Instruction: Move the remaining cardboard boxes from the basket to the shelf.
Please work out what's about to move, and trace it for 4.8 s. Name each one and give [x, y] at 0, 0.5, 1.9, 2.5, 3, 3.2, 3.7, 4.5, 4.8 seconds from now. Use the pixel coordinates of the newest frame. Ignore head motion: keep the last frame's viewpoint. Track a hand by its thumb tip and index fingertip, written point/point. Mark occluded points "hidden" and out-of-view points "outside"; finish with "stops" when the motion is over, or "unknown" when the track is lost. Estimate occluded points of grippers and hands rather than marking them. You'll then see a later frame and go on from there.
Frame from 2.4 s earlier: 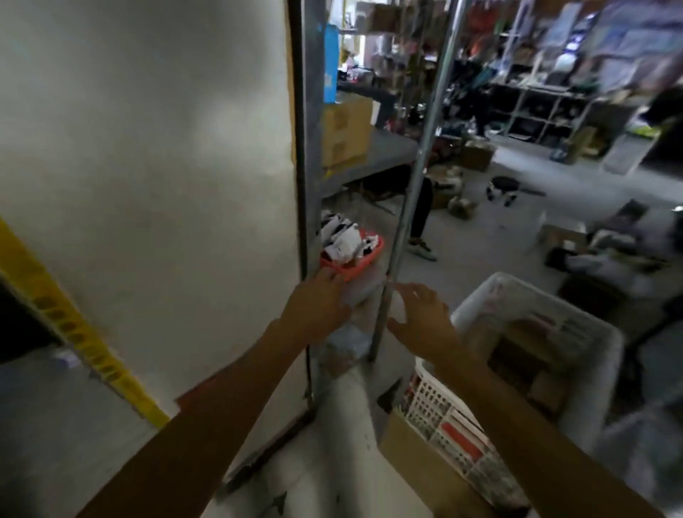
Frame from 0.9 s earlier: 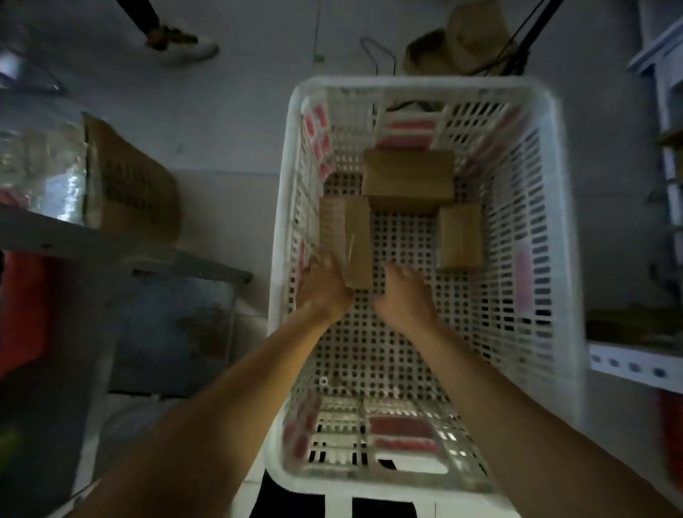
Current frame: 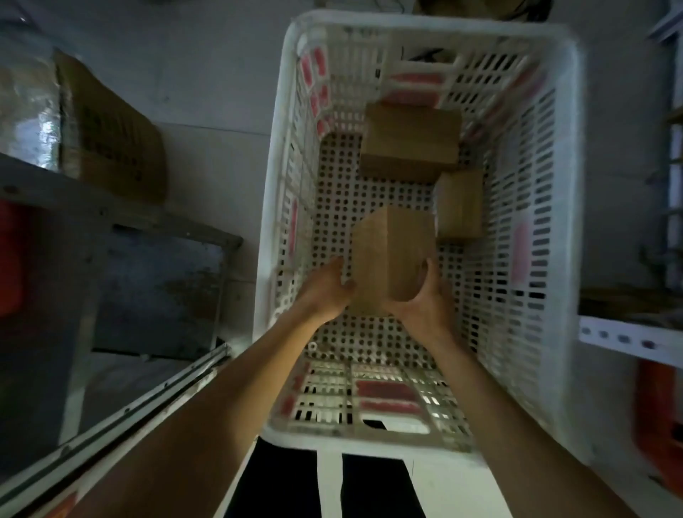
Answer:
cardboard box with tilted A-1 sticker: [392, 260] [397, 355] outside hidden hidden hidden hidden hidden hidden
left hand: [356, 274]/[348, 258] [360, 390]/[345, 324] outside unknown
right hand: [374, 299]/[426, 259] [427, 414]/[451, 347] outside unknown

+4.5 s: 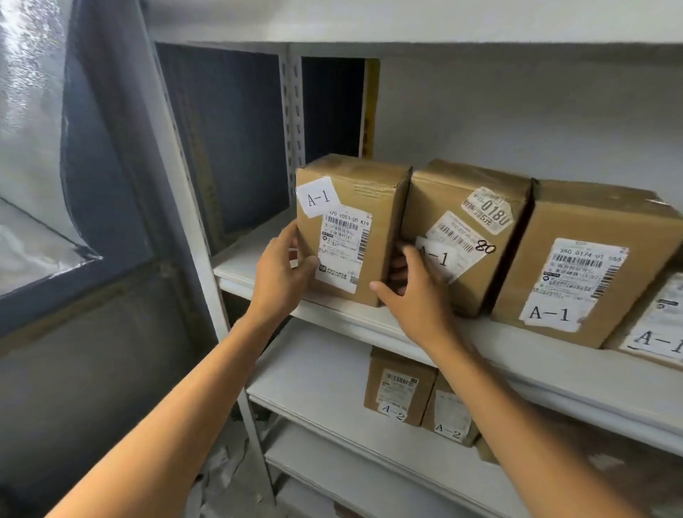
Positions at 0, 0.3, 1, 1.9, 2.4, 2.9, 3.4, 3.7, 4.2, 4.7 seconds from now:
left hand: [315, 255]/[307, 224] [322, 250]/[308, 235] [472, 358]/[468, 319] unknown
right hand: [371, 282]/[394, 249] [377, 283]/[403, 236] [496, 359]/[514, 329] unknown

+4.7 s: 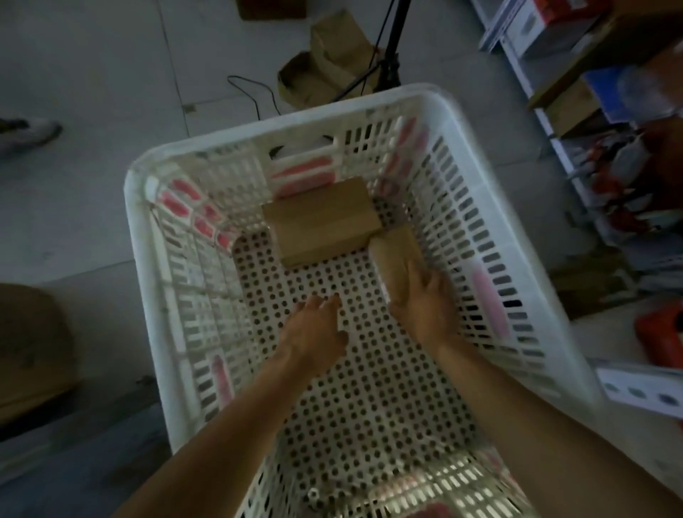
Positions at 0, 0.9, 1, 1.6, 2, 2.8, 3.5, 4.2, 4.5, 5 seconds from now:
small cardboard box with A-1 label: [398, 263] [434, 450] outside hidden hidden hidden hidden hidden hidden hidden
left hand: [344, 327]/[336, 293] outside unknown

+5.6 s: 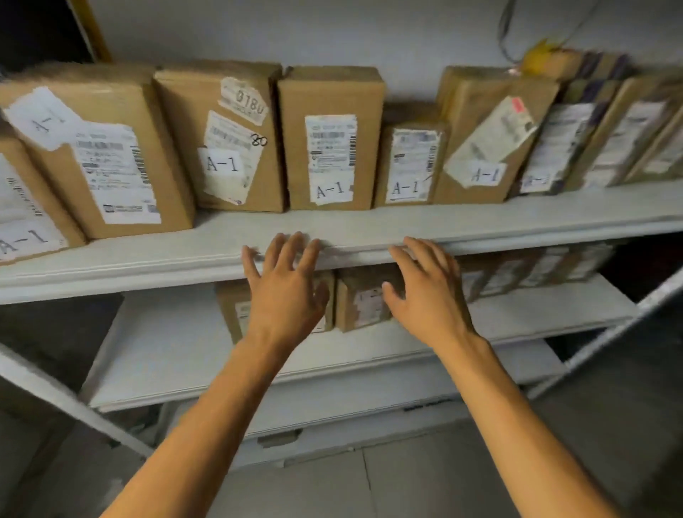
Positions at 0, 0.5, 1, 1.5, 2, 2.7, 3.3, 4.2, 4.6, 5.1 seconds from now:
left hand: [322, 283]/[318, 241] outside outside unknown
right hand: [387, 287]/[396, 255] outside unknown

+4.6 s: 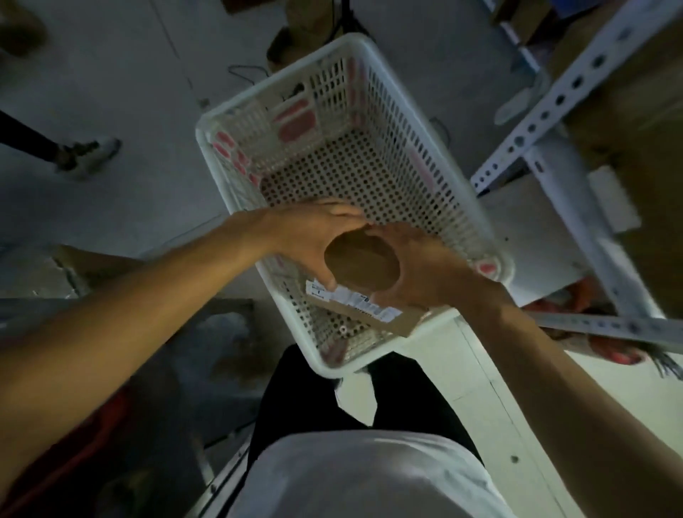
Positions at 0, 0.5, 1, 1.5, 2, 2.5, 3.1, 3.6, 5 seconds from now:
medium cardboard box with A-1 label at its bottom edge: [368, 280] [435, 323] outside outside hidden hidden hidden hidden hidden
left hand: [338, 287]/[368, 214] [379, 360]/[396, 285] outside outside unknown
right hand: [369, 298]/[368, 229] [482, 368]/[557, 334] outside outside unknown

